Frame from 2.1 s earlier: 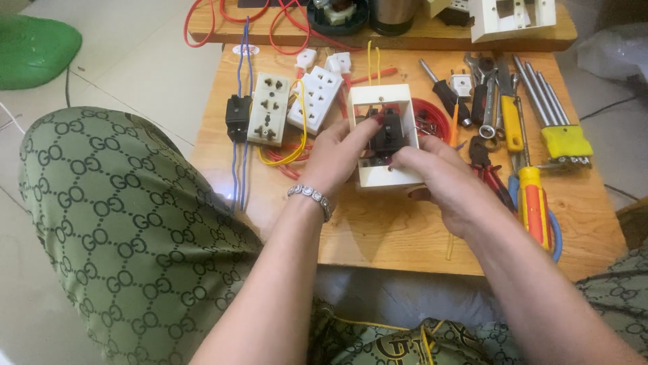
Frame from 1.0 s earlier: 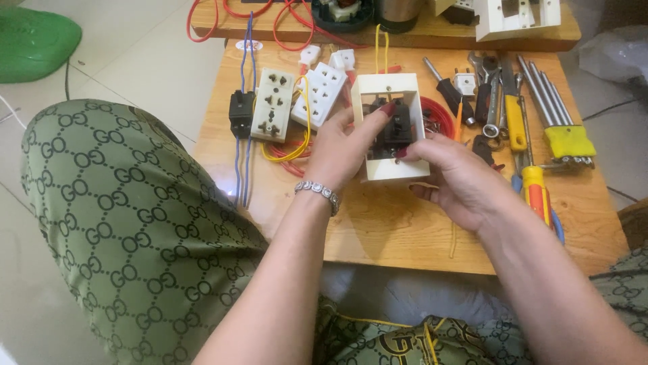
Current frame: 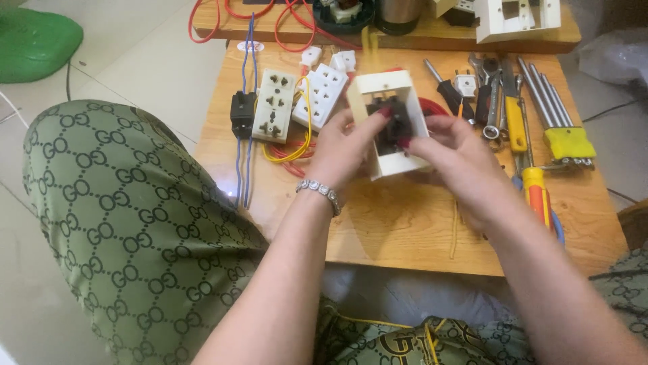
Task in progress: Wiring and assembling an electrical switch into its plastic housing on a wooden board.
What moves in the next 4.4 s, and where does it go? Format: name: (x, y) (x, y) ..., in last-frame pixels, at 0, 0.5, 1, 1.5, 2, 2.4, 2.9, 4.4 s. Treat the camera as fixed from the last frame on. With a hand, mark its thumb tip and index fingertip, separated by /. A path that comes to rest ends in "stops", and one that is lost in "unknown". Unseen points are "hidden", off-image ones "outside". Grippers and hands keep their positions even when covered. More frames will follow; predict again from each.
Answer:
cream plastic switch housing: (390, 124) (380, 116) (397, 126) (394, 125) (392, 92) (404, 114) (411, 96) (405, 87)
black switch with yellow wires: (391, 124) (385, 119) (403, 127) (402, 132) hidden hidden hidden (405, 132)
left hand: (395, 117)/(375, 115) (389, 104)/(361, 100) (407, 126)/(375, 88) (400, 134)/(372, 88) (390, 126)/(375, 70) (387, 129)/(413, 95) (382, 121)/(404, 72) (426, 94)/(390, 83)
right hand: (402, 146)/(423, 125) (420, 141)/(417, 126) (431, 110)/(419, 98) (427, 110)/(414, 101) (479, 115)/(473, 103) (471, 108)/(466, 96) (473, 109)/(466, 98) (400, 122)/(406, 120)

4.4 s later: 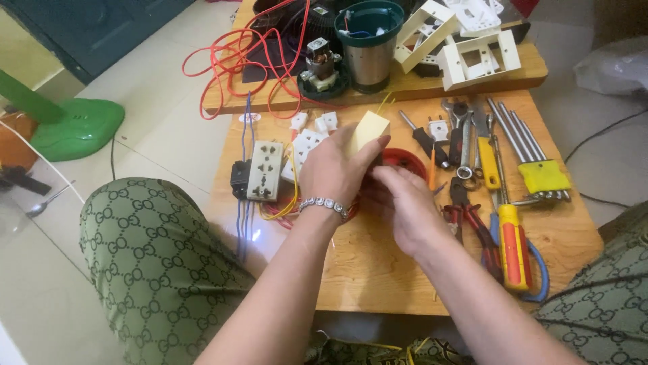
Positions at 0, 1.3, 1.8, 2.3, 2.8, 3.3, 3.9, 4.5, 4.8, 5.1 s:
cream plastic switch housing: (369, 134) (337, 174) (337, 171) (355, 165) (359, 140) (431, 133) (439, 128) (495, 138) (494, 148) (495, 149)
black switch with yellow wires: (375, 170) (448, 126) (399, 142) (363, 164) (349, 161) (315, 163) (319, 165) (320, 161) (312, 158) (307, 157)
left hand: (383, 140)/(358, 129) (305, 148)/(326, 164) (306, 150)/(323, 160) (321, 136)/(326, 125) (338, 147)/(326, 140) (284, 156)/(308, 147) (288, 155)/(313, 148) (300, 151)/(327, 140) (315, 147)/(337, 132) (313, 150)/(330, 129)
right hand: (365, 165)/(379, 157) (469, 122)/(456, 133) (400, 149)/(405, 133) (361, 167)/(364, 155) (353, 181)/(369, 144) (440, 132)/(414, 122) (426, 128)/(423, 112) (503, 128)/(522, 126) (494, 127)/(515, 134) (512, 121)/(527, 155)

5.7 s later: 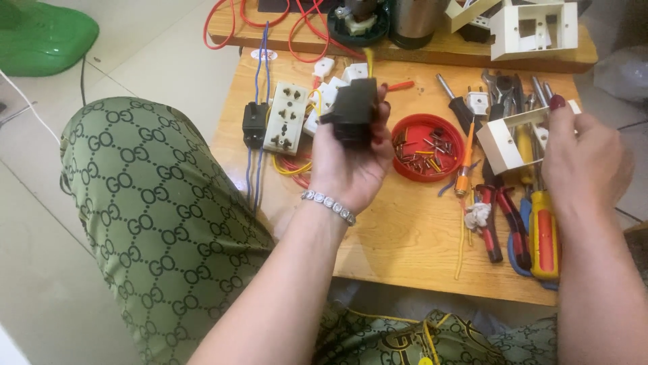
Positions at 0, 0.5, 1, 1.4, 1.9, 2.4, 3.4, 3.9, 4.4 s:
cream plastic switch housing: (526, 138) (527, 137) (543, 131) (547, 138) stops
black switch with yellow wires: (353, 111) (353, 117) (384, 132) (385, 129) (385, 130) (382, 127) (385, 121) stops
left hand: (349, 102)/(380, 85) (348, 110)/(373, 107) (365, 107)/(383, 113) (370, 109)/(369, 115) (367, 115)/(361, 113) (362, 107)/(367, 112) (370, 99)/(356, 103) (371, 93)/(359, 103) (368, 94)/(362, 109)
right hand: (565, 108)/(563, 132) (543, 106)/(530, 150) (498, 128)/(498, 127) (459, 145)/(458, 140) (457, 138)/(454, 142) (458, 138)/(458, 143) (410, 146)/(406, 146) (407, 144)/(406, 148) (413, 145)/(413, 142)

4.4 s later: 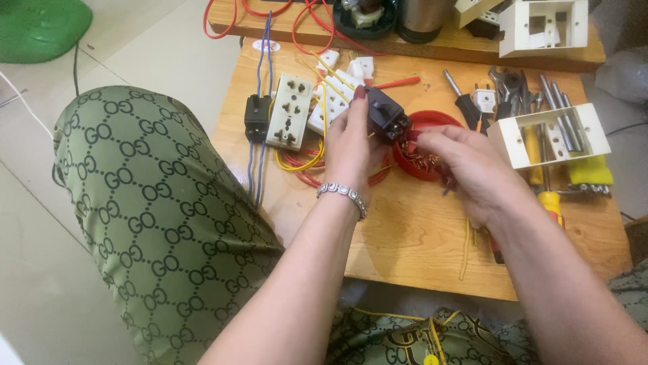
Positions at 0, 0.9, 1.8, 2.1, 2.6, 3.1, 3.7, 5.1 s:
black switch with yellow wires: (386, 114) (389, 117) (390, 108) (395, 108) (355, 106) (349, 106) (350, 103) (367, 109)
left hand: (371, 89)/(364, 105) (371, 93)/(363, 105) (396, 91)/(366, 78) (414, 104)/(380, 76) (338, 87)/(325, 95) (329, 86)/(313, 97) (329, 85)/(312, 96) (350, 75)/(342, 86)
right hand: (415, 142)/(414, 139) (423, 142)/(419, 142) (410, 145)/(409, 143) (411, 145)/(410, 143) (446, 147)/(444, 139) (395, 170)/(394, 159) (430, 140)/(439, 129) (425, 140)/(421, 128)

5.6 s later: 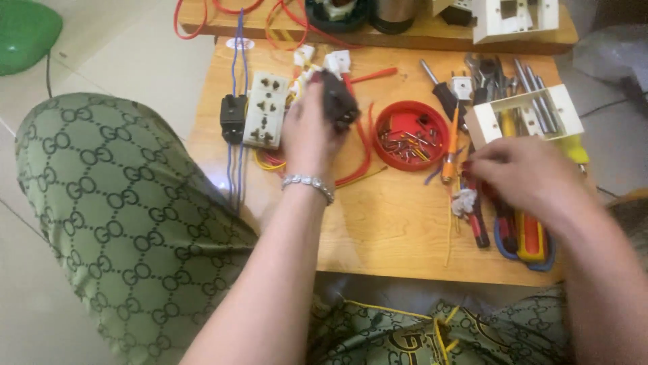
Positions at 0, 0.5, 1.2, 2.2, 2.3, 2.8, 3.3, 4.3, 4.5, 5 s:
black switch with yellow wires: (337, 99) (338, 106) (350, 93) (341, 85) (343, 85) (352, 86) (350, 85) (355, 85) (369, 75) (319, 65)
orange tester screwdriver: (451, 148) (451, 148) (449, 123) (393, 154) (395, 154) (381, 139) (381, 133) (390, 147) (396, 129) (387, 150)
left hand: (311, 84)/(322, 88) (308, 76)/(341, 85) (333, 84)/(338, 86) (321, 66)/(312, 65) (325, 68)/(314, 65) (351, 79)/(323, 68) (355, 77)/(329, 66) (359, 88)/(338, 67) (372, 74)/(351, 48) (327, 66)/(295, 50)
right hand: (473, 168)/(470, 169) (475, 157)/(480, 158) (447, 128)/(436, 147) (389, 151)/(394, 160) (387, 147)/(398, 158) (392, 154)/(384, 165) (395, 148)/(385, 161) (392, 158)/(387, 137) (415, 140)/(404, 159) (404, 168)/(405, 160)

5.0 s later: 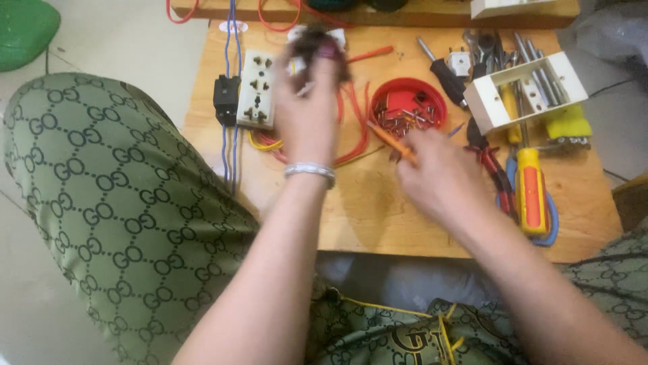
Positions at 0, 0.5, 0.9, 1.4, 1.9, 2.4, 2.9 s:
black switch with yellow wires: (320, 56) (281, 58) (259, 54) (296, 59) (318, 57) (321, 56) (329, 56)
orange tester screwdriver: (391, 142) (374, 153) (378, 150) (384, 146) (396, 120) (428, 91) (423, 94)
short yellow wire: hidden (328, 141) (328, 141) (366, 164) (380, 124) (382, 119) (380, 126)
left hand: (329, 55)/(297, 41) (259, 46)/(264, 52) (235, 46)/(242, 44) (261, 47)/(290, 54) (285, 48)/(312, 49) (281, 42)/(319, 46) (294, 44)/(322, 47)
right hand: (408, 160)/(409, 153) (374, 167)/(383, 167) (316, 202)/(310, 187) (370, 167)/(390, 166) (391, 143)/(392, 149) (391, 129)/(390, 126) (392, 132)/(390, 130)

